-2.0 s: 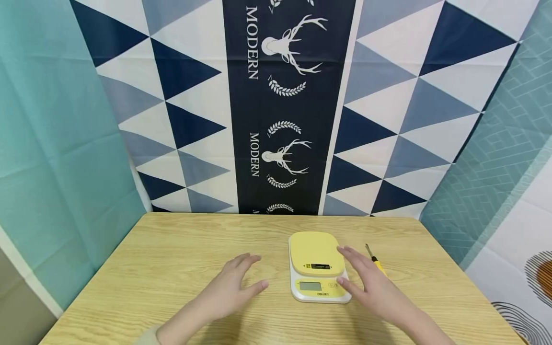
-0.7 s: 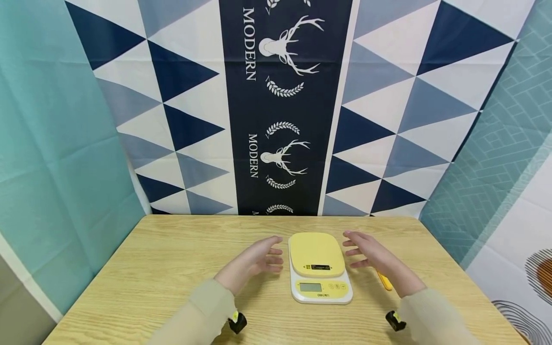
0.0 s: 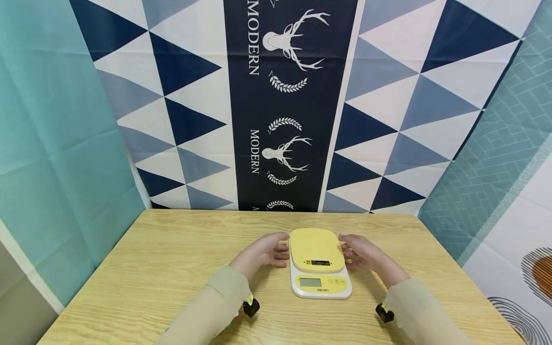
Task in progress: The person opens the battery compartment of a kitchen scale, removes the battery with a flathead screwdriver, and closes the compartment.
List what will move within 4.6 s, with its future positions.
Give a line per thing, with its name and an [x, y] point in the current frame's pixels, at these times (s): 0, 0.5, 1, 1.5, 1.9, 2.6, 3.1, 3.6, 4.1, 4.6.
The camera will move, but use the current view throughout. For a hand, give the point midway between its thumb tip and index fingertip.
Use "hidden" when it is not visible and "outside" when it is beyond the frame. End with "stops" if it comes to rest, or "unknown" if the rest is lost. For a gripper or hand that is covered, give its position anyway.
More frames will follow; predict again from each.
yellow and white kitchen scale: [319, 263] [319, 262] [318, 262] [319, 262] [318, 261] [316, 261] [313, 259] [308, 254] [304, 249] [298, 244]
left hand: [297, 237] [300, 244] [298, 248] [300, 246] [299, 245] [297, 244] [294, 239] [289, 232] [283, 227] [277, 228]
right hand: [349, 238] [348, 245] [350, 245] [349, 246] [348, 245] [347, 242] [345, 237] [342, 233] [340, 226] [335, 224]

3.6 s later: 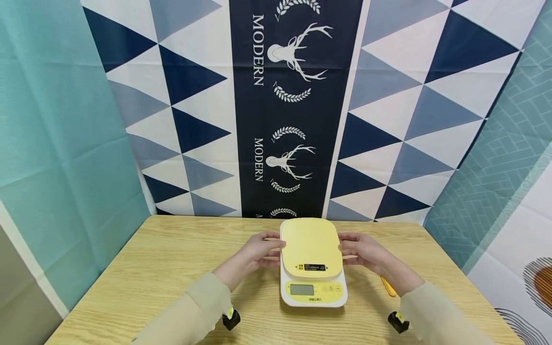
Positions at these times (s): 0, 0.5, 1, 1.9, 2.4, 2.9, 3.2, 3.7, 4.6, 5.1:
yellow and white kitchen scale: [312, 262] [308, 256] [303, 252] [296, 248] [294, 249] [289, 258] [286, 264] [283, 270] [281, 276] [282, 277]
white battery cover: hidden hidden hidden hidden hidden hidden hidden [268, 263] [267, 273] [268, 276]
left hand: [293, 240] [287, 235] [281, 235] [276, 243] [273, 250] [267, 261] [262, 269] [260, 274] [258, 275] [260, 280]
right hand: [346, 240] [343, 234] [339, 232] [337, 240] [335, 250] [331, 260] [327, 264] [324, 277] [320, 292] [321, 296]

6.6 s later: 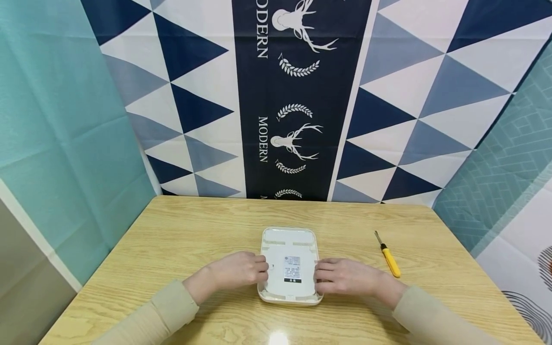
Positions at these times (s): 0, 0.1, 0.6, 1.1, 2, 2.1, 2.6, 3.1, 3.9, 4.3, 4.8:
white battery cover: [275, 267] [276, 267] [277, 269] [277, 269] [277, 268] [277, 268] [276, 269] [277, 269] [280, 267] [283, 265] [285, 262]
left hand: [268, 275] [268, 275] [274, 248] [272, 227] [278, 228] [278, 229] [279, 229] [278, 230] [273, 229] [268, 229] [263, 231]
right hand: [329, 286] [331, 286] [336, 267] [337, 269] [333, 279] [332, 280] [330, 282] [331, 281] [336, 270] [338, 263] [339, 252]

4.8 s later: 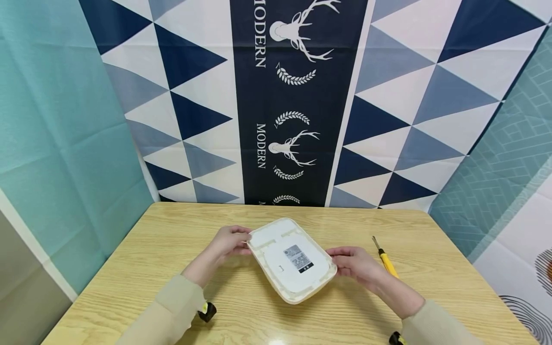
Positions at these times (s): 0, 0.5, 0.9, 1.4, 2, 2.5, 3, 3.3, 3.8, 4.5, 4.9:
white battery cover: [284, 266] [288, 269] [290, 272] [295, 275] stops
left hand: [261, 236] [257, 244] [255, 254] [256, 268] [259, 282] [261, 283] [262, 277] [263, 257] stops
right hand: [337, 256] [338, 247] [335, 243] [331, 239] [325, 238] [322, 238] [324, 240] [333, 238] [360, 241] [386, 253] [387, 252]

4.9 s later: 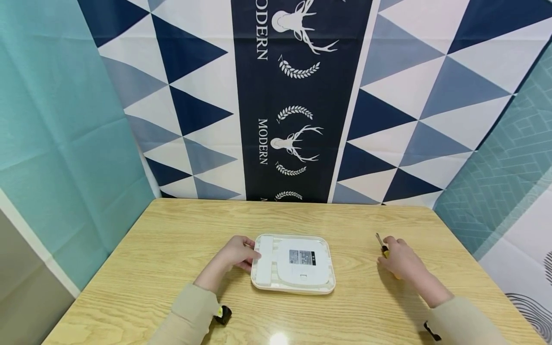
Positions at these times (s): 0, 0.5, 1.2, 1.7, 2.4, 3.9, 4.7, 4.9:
white battery cover: [304, 272] [304, 272] [304, 272] [304, 272] [299, 274] [304, 266] [317, 254] [324, 247]
right hand: [392, 250] [353, 249] [313, 269] [309, 272] [312, 276] [314, 267] [330, 252] [337, 245]

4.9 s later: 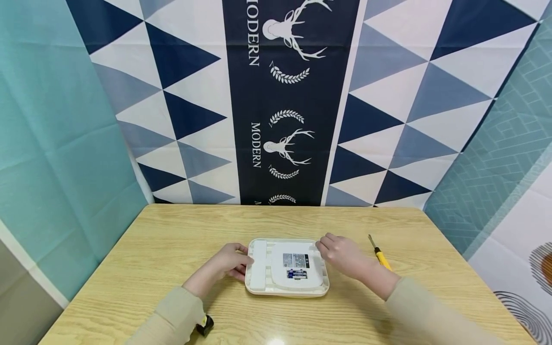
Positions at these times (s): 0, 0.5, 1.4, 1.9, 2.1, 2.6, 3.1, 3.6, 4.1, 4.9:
white battery cover: [317, 247] [328, 237] [332, 235] [331, 235] [331, 235] [330, 234] [335, 234] stops
yellow-handled flathead screwdriver: [380, 256] [380, 256] [380, 256] [380, 256] [380, 256] [380, 256] [380, 256] [380, 256] [380, 256] [371, 245]
right hand: [329, 245] [342, 234] [346, 229] [347, 233] [346, 234] [345, 238] [353, 234] [362, 233] [373, 236] [389, 252]

